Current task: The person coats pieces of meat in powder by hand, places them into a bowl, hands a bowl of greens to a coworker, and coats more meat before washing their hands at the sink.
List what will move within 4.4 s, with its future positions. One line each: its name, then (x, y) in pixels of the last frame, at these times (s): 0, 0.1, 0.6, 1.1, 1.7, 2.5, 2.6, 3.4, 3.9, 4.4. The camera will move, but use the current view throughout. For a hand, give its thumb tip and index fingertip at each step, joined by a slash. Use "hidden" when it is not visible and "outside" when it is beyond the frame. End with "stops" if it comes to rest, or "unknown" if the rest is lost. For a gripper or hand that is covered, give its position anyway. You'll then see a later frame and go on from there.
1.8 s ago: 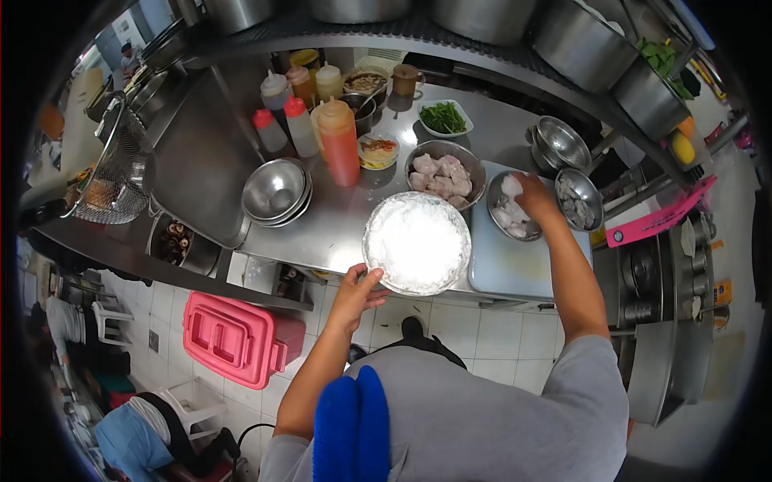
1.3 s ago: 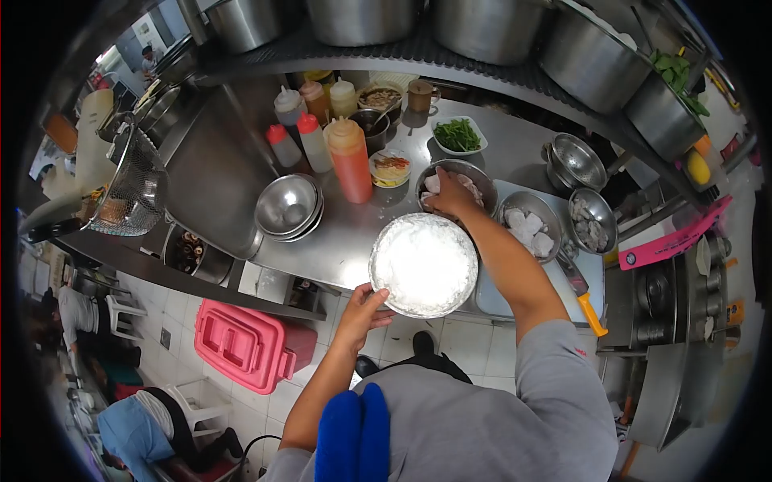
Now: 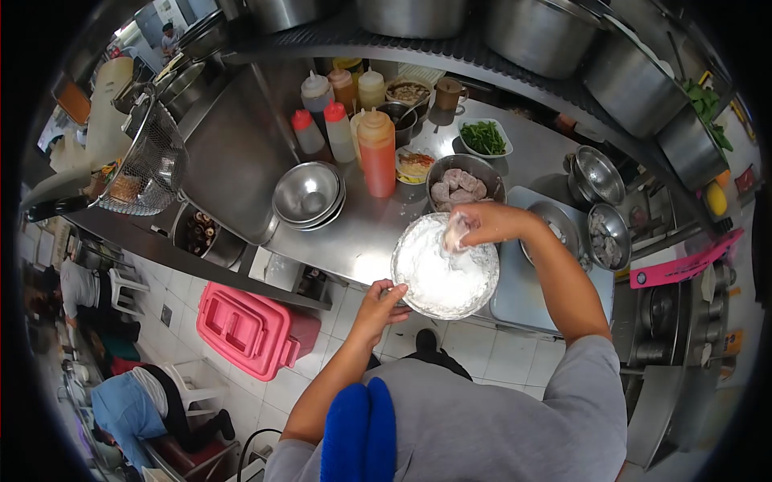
white square bowl of chopped greens: (485, 139) (485, 139) (485, 139) (485, 139) (485, 139) (485, 139) (485, 139) (485, 139) (563, 167) (555, 145)
piece of raw meat: (456, 233) (449, 275) (449, 275) (449, 275) (449, 275) (438, 274) (438, 268) hidden hidden hidden
piece of raw meat: hidden hidden (459, 203) (462, 200) (446, 246) hidden hidden hidden hidden hidden
left hand: (403, 285)/(397, 287) (403, 285)/(398, 286) (404, 285)/(398, 286) (405, 286)/(397, 286) (406, 286)/(398, 286) (397, 285)/(386, 281) (391, 271)/(369, 254) (505, 153)/(499, 155) (515, 170)/(514, 174) (501, 136)/(499, 138)
right hand: (460, 229)/(453, 215) (467, 224)/(463, 212) (459, 221)/(456, 198) (460, 215)/(462, 189) (460, 257)/(446, 232) (450, 284)/(438, 260) (449, 279)/(438, 256) (456, 280)/(444, 266) (447, 277)/(441, 268) (447, 273)/(441, 262)

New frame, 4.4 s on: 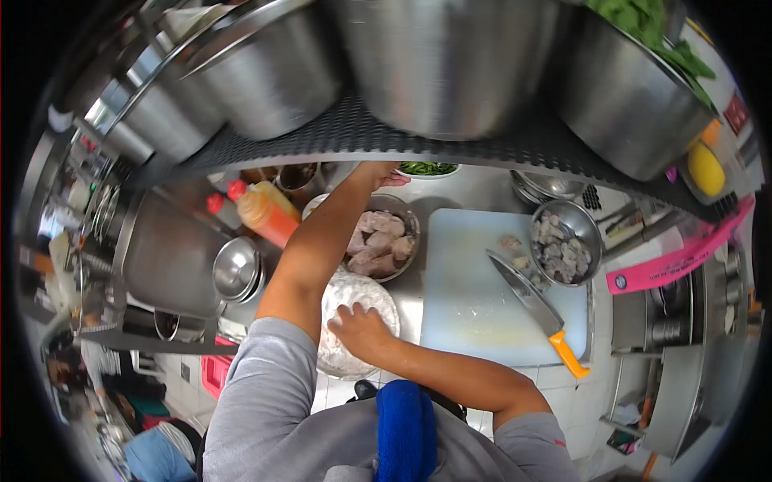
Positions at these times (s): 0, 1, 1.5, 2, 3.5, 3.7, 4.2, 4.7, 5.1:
white square bowl of chopped greens: (427, 167) (174, 473) (160, 468) (119, 418) (115, 432) (115, 432) hidden hidden hidden
left hand: (401, 161)/(403, 162) (195, 460)/(200, 452) (174, 473)/(178, 470) (127, 430)/(130, 428) (124, 404)/(126, 402) (129, 386)/(132, 384) (208, 407)/(213, 405) (245, 412)/(250, 408) (204, 306)/(207, 294)
right hand: (345, 335)/(338, 324) (270, 372)/(242, 350) (238, 441)/(228, 430) (170, 401)/(166, 393) (168, 391)/(171, 384) (177, 404)/(182, 396) (287, 478)/(295, 476) outside (294, 453)/(304, 441)

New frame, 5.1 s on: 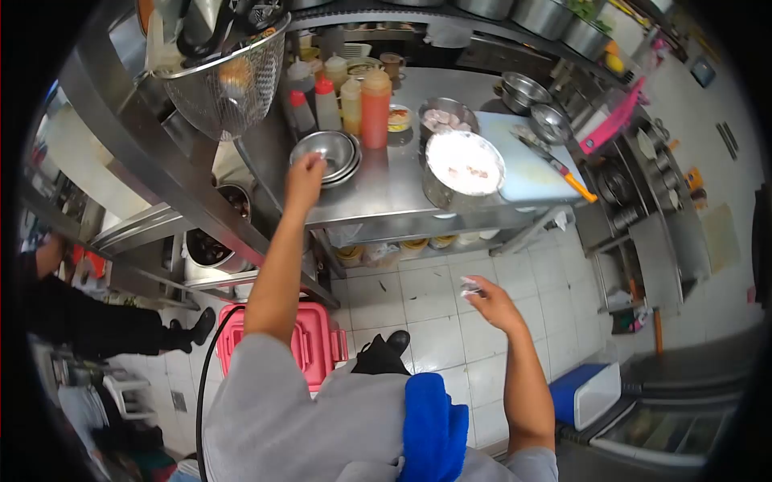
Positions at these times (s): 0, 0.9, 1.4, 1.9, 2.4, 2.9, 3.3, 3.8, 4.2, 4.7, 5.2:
small steel bowl: (324, 154) (325, 149) (303, 137) (330, 224) (324, 218) (320, 202) (314, 170) (338, 144) (358, 125) hidden hidden
medium steel bowl: hidden (317, 175) (317, 175) (314, 176) (318, 166) (307, 135) (304, 111) (333, 120) (315, 158) (309, 153) (323, 145)
left hand: (322, 166)/(319, 159) (294, 146)/(288, 148) (277, 151)/(273, 160) (308, 242)/(309, 240) (308, 244)/(310, 238) (308, 229)/(312, 233) (304, 191)/(306, 198) (328, 130)/(326, 136) (310, 166)/(300, 161) (306, 165)/(303, 169) (344, 125)/(343, 131)
right hand: (467, 298)/(467, 281) (534, 176)/(520, 168) (419, 123)/(407, 116) (346, 134)/(344, 130) (340, 120)/(338, 112) (339, 102)/(341, 88) (349, 78)/(351, 71) (395, 88)/(394, 82) (470, 169)/(452, 156) (475, 168)/(453, 156) (484, 177)/(462, 159)

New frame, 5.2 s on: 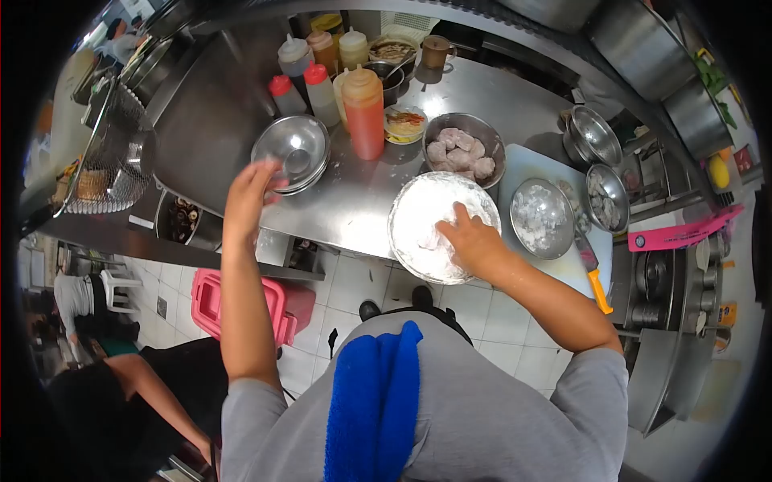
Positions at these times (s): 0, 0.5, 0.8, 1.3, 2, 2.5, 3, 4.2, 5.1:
piece of raw meat: (432, 239) (427, 230) (489, 205) (526, 213) hidden hidden hidden hidden hidden
piece of raw meat: hidden hidden (498, 190) (543, 225) hidden hidden hidden hidden hidden
pair of raw meat pieces: hidden hidden hidden hidden (454, 134) (474, 100) (460, 206) stops
left hand: (269, 163)/(278, 163) (352, 260)/(353, 259) (390, 236)/(386, 224) (388, 187)/(377, 176) (432, 153)/(427, 150) (438, 152)/(436, 151) (426, 183)/(422, 179) (409, 193)/(405, 185) (410, 192)/(407, 185)
right hand: (460, 257)/(441, 223) (443, 242)/(428, 218) (494, 218)/(491, 183) (503, 155)/(504, 136) (454, 155)/(454, 130) (467, 129)/(464, 108) (483, 166)/(475, 140) (479, 184)/(469, 159) (460, 240)/(441, 192)

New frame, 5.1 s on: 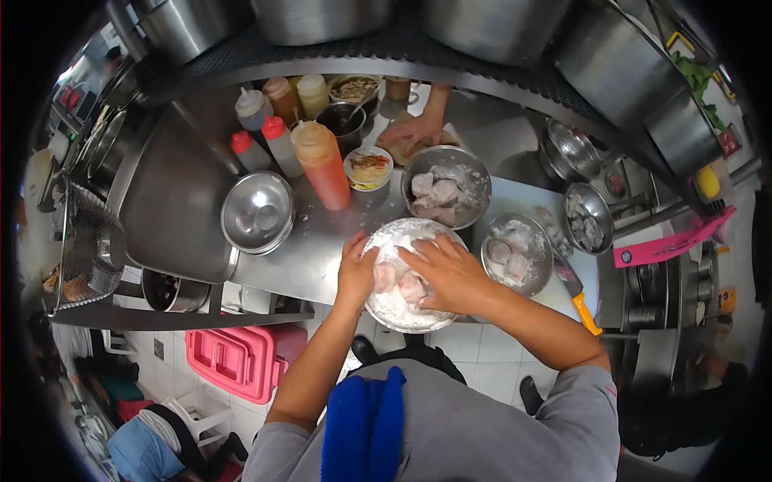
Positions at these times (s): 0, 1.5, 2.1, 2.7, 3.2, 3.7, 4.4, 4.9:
pair of raw meat pieces: (397, 282) (383, 300) (395, 294) (419, 292) (425, 288) (422, 291) hidden hidden
right hand: (426, 296)/(401, 253) (417, 299)/(409, 257) (433, 286)/(423, 252) (424, 298)/(412, 266) (420, 291)/(409, 263) (425, 279)/(413, 259) (431, 276)/(428, 238) (491, 257)/(489, 225)

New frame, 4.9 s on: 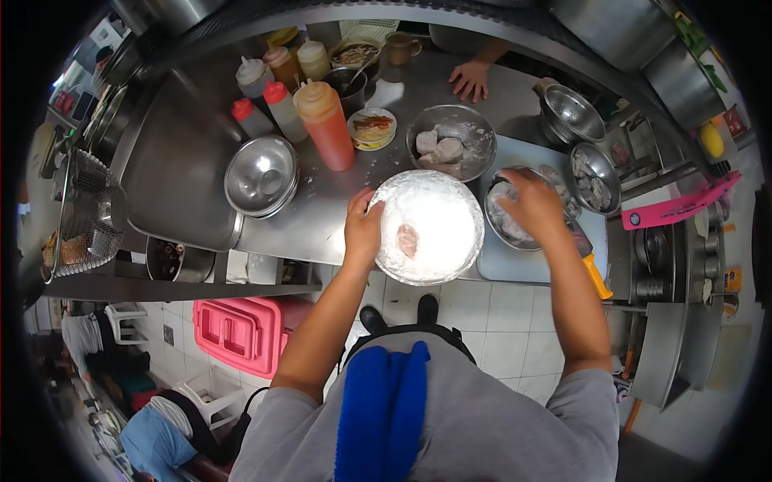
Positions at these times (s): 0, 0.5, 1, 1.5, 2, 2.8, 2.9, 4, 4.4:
large steel mixing bowl: (451, 143) (451, 143) (451, 143) (451, 143) (445, 141) (447, 161) (448, 169) (470, 134) (425, 102)
piece of raw meat: (408, 240) (442, 226) (431, 243) (525, 182) hidden hidden hidden hidden hidden
clump of raw meat pieces: (439, 152) (439, 152) (439, 152) (439, 152) (427, 148) (417, 163) (417, 169) (427, 247) (418, 244)
left hand: (379, 203)/(377, 195) (379, 203)/(376, 195) (379, 204)/(375, 194) (381, 200)/(379, 195) (417, 136)/(416, 147) (391, 153)/(390, 143) (392, 159)/(393, 139) (404, 153)/(412, 106) (380, 114)/(372, 85)
right hand: (499, 207)/(496, 175) (439, 243)/(429, 215) (432, 251)/(420, 226) (519, 190)/(519, 165) (433, 152)/(441, 122) (407, 154)/(421, 123) (410, 163)/(420, 131) (417, 177)/(435, 143) (421, 242)/(422, 198)

